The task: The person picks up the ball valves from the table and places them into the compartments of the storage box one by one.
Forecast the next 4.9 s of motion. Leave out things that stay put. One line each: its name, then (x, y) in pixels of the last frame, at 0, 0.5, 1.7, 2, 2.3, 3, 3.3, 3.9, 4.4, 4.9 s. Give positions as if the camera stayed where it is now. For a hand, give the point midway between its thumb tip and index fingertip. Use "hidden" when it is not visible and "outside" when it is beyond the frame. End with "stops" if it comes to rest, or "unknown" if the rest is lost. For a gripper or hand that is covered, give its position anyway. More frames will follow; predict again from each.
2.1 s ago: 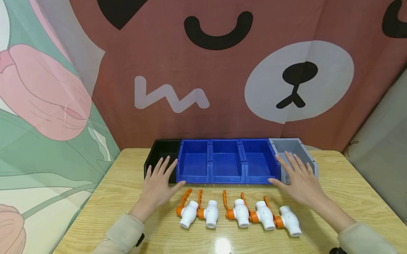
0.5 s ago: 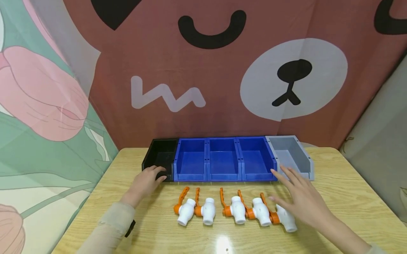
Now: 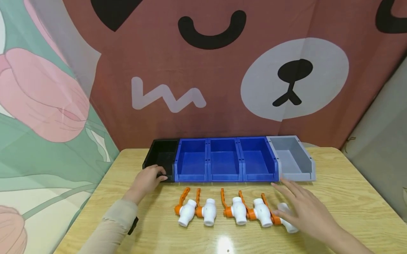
white ball valve with orange handle: (287, 219) (287, 219) (286, 218) (286, 213) (287, 208) (291, 196) (294, 189) (301, 173) (301, 163) (296, 160)
right hand: (274, 198) (273, 211) (279, 227) (279, 221) (281, 217) (286, 204) (288, 196) (296, 180) (296, 169) (292, 166)

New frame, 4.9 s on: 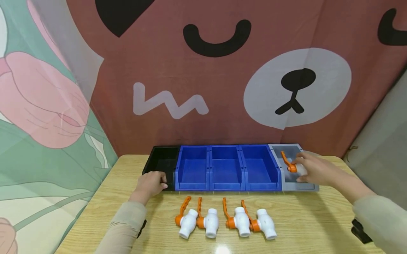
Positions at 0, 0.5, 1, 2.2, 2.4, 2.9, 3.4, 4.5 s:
white ball valve with orange handle: (300, 169) (294, 168) (290, 169) stops
right hand: (296, 174) (292, 173) (287, 174) (288, 176) (288, 176) (288, 173) (292, 177) (284, 195)

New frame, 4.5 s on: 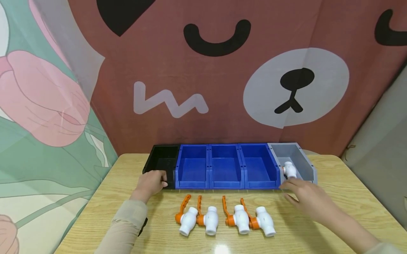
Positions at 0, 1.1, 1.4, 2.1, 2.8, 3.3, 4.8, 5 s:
white ball valve with orange handle: (264, 222) (264, 222) (264, 222) (264, 222) (264, 222) (268, 225) (273, 196) (273, 191)
right hand: (283, 193) (271, 212) (264, 217) (256, 228) (259, 231) (263, 233) (269, 202) (269, 197)

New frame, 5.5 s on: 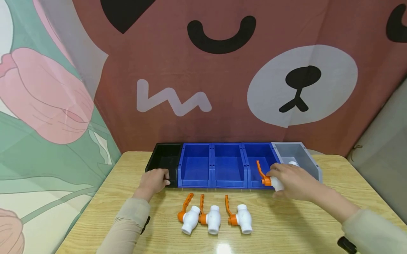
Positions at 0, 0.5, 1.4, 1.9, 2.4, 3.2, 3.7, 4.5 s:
white ball valve with orange handle: (275, 181) (272, 173) (265, 166) (264, 164) (261, 166) (259, 169) stops
right hand: (272, 188) (269, 179) (262, 170) (261, 168) (258, 169) (257, 174) (256, 173) (263, 179)

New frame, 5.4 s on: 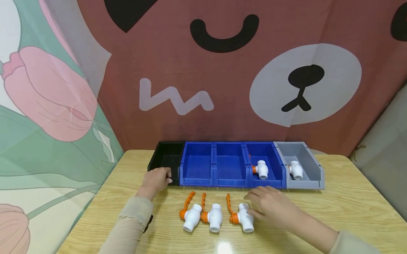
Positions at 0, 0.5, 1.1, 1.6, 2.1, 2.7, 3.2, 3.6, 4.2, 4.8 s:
white ball valve with orange handle: (245, 217) (245, 217) (244, 219) (243, 220) (243, 216) (240, 199) (237, 183) (234, 172) (232, 165) (229, 168)
right hand: (248, 206) (242, 220) (239, 223) (240, 225) (240, 222) (237, 203) (236, 188) (232, 178) (230, 171) (228, 173)

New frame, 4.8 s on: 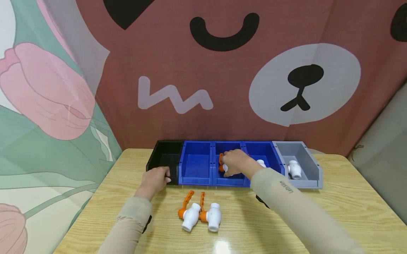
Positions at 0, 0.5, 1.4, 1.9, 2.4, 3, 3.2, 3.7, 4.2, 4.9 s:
right hand: (226, 172) (226, 172) (229, 173) (227, 172) (230, 170) (245, 174) (250, 175) (269, 174) (288, 171) (296, 182)

